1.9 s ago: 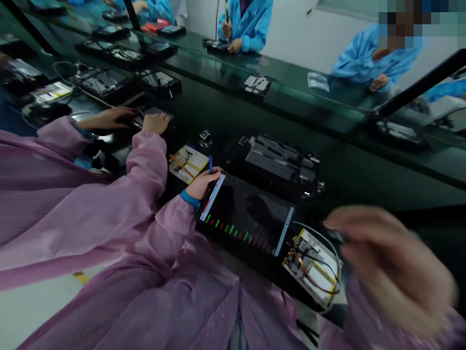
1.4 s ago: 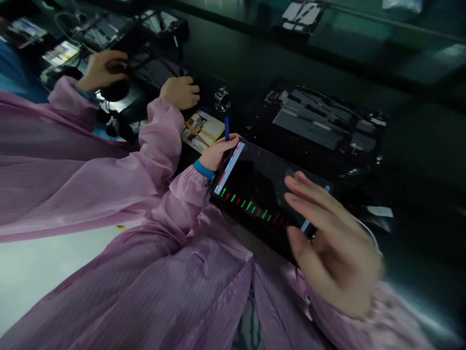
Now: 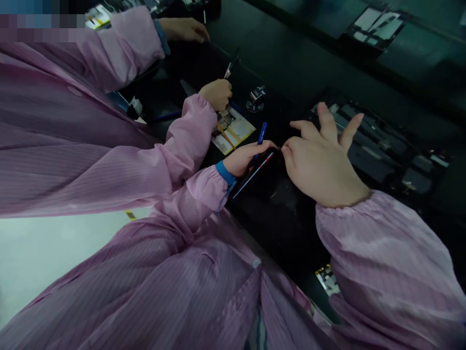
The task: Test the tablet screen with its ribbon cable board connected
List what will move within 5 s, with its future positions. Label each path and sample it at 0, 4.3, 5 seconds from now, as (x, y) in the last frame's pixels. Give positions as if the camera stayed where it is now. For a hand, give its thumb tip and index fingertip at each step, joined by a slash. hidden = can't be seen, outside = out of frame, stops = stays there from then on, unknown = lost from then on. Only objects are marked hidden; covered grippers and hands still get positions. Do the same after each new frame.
black tablet screen: (273, 204) hidden (283, 202)
right hand: (284, 146)/(278, 152) (396, 229)/(379, 216) (284, 219)/(312, 191)

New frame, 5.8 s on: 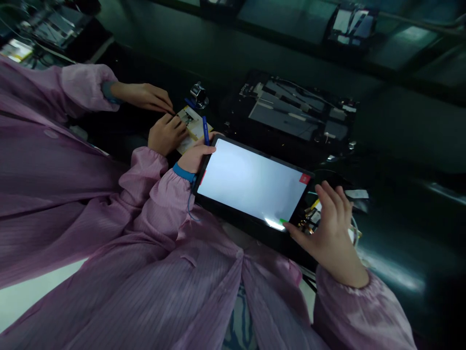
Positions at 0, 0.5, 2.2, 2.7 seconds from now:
black tablet screen: (253, 185) (257, 191) hidden (241, 183)
white cable with plug: (355, 226) (355, 226) (380, 212) (386, 213)
left hand: (189, 130)/(190, 139) (209, 139)/(217, 133) unknown
right hand: (287, 216)/(317, 184) (261, 225)/(266, 198) (339, 212)/(333, 214) (328, 211)/(321, 214)

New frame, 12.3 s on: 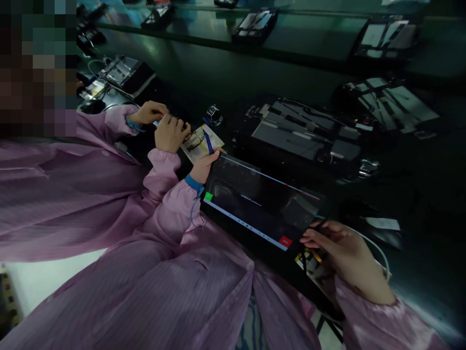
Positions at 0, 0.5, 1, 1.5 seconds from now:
black cable with plug: (307, 238) (309, 238) (312, 262) (312, 262)
right hand: (306, 229)/(308, 226) (313, 231)/(315, 229) (212, 236)/(210, 212) (227, 248)/(230, 240)

